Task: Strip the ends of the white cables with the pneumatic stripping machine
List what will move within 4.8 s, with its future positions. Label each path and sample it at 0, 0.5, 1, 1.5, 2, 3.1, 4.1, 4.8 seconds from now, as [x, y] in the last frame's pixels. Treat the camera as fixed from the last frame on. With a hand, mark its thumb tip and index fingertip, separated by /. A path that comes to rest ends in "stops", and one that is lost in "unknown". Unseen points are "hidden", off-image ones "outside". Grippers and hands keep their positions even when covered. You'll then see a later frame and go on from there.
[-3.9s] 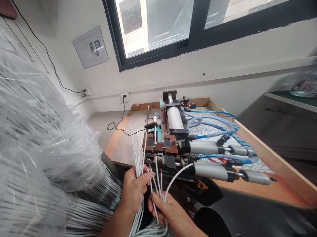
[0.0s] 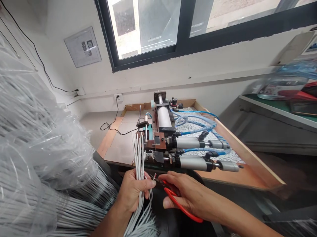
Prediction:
bundle of white cables: [140, 204] [137, 202] [132, 198] [132, 185] [134, 179] [132, 181] [139, 185] [138, 184]
red-handled scissors: [174, 196] [198, 196] [210, 148] stops
left hand: [154, 182]/[149, 181] [150, 175]/[147, 172] [140, 165]/[139, 164] [132, 155]/[132, 156] [132, 151]/[134, 153] [128, 148]/[130, 151] [143, 166]/[145, 168] [141, 165]/[141, 167]
right hand: [165, 201]/[160, 184] [193, 193]/[201, 196] unknown

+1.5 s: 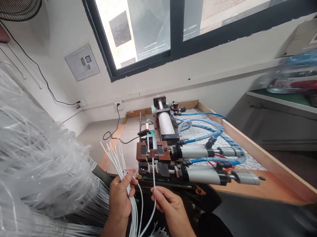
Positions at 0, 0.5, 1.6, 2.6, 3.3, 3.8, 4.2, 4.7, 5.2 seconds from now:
bundle of white cables: [135, 207] [136, 200] [135, 203] [143, 207] [142, 205] [142, 211] [142, 212] [142, 214] [141, 215]
left hand: [133, 172]/[134, 171] [133, 167]/[136, 168] [129, 163]/[131, 166] [145, 183]/[148, 186] [144, 182]/[145, 185] [140, 182]/[142, 184] [141, 181]/[143, 181] [135, 172]/[140, 174] [135, 168]/[135, 170]
right hand: [153, 190]/[150, 195] [152, 177]/[149, 182] [154, 181]/[149, 184] [149, 180]/[146, 186] [150, 178]/[148, 187] [154, 184]/[154, 192] [146, 189]/[145, 195] [153, 180]/[151, 185] [146, 188]/[143, 189]

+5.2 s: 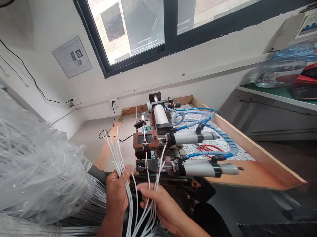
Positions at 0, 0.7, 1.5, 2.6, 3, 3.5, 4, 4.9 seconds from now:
bundle of white cables: [139, 214] [140, 211] [145, 212] [145, 220] [146, 217] [146, 219] [146, 214] [149, 210]
left hand: [131, 167]/[131, 169] [127, 160]/[131, 159] [143, 187]/[145, 188] [137, 190]/[141, 191] [143, 195]/[140, 201] [130, 184]/[134, 182] [139, 190]/[143, 184] [139, 182]/[139, 181]
right hand: [143, 186]/[140, 187] [149, 178]/[151, 189] [147, 180]/[145, 186] [150, 184]/[146, 191] [144, 181]/[140, 186] [147, 179]/[146, 185] [140, 189]/[138, 187] [148, 171]/[146, 173]

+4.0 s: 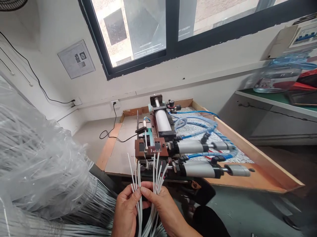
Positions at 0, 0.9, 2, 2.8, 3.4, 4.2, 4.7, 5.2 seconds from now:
bundle of white cables: [148, 212] [150, 208] [151, 208] [152, 210] [151, 211] [150, 211] [154, 209] [150, 206]
left hand: [141, 189]/[144, 183] [140, 181]/[140, 180] [138, 182]/[142, 182] [139, 185]/[146, 188] [146, 189]/[154, 197] [129, 175]/[136, 168] [127, 173]/[132, 165] [126, 171]/[131, 166]
right hand: [142, 188]/[140, 186] [149, 170]/[147, 173] [150, 171]/[147, 175] [150, 175]/[148, 181] [145, 181]/[144, 184] [141, 192]/[138, 189] [152, 176]/[149, 180] [148, 171]/[145, 173]

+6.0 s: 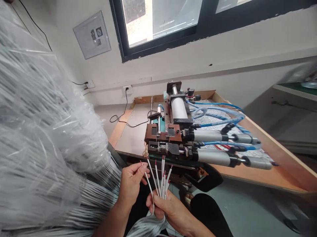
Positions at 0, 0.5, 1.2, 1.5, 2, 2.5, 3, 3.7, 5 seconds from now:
bundle of white cables: [156, 207] [153, 219] [156, 221] [155, 219] [159, 205] [163, 175] [160, 184] [163, 194] [163, 171]
left hand: [146, 165]/[150, 165] [148, 177]/[152, 176] [158, 189]/[157, 187] [153, 184]/[153, 182] [144, 166]/[145, 165] [144, 153]/[144, 152] [152, 154]/[153, 156] [154, 157]/[155, 158] [151, 150]/[152, 150]
right hand: [154, 194]/[147, 205] [151, 207]/[142, 215] [157, 178]/[155, 184] [160, 177]/[157, 185] [162, 173]/[158, 177] [163, 150]/[160, 155] [156, 167]/[153, 168] [160, 174]/[158, 183] [165, 150]/[164, 159]

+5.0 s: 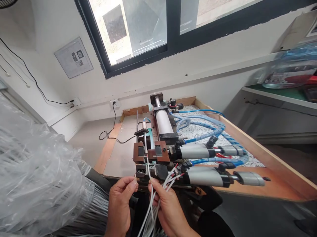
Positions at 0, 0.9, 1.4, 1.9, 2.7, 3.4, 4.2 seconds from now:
bundle of white cables: [153, 211] outside outside outside outside outside outside
left hand: [136, 182]/[138, 182] [148, 206]/[154, 203] [151, 226]/[160, 235] [154, 227]/[157, 233] outside outside outside
right hand: [153, 178]/[153, 190] [143, 230]/outside outside [169, 226]/[167, 235] [188, 218]/outside [165, 235]/outside [178, 221]/[177, 233]

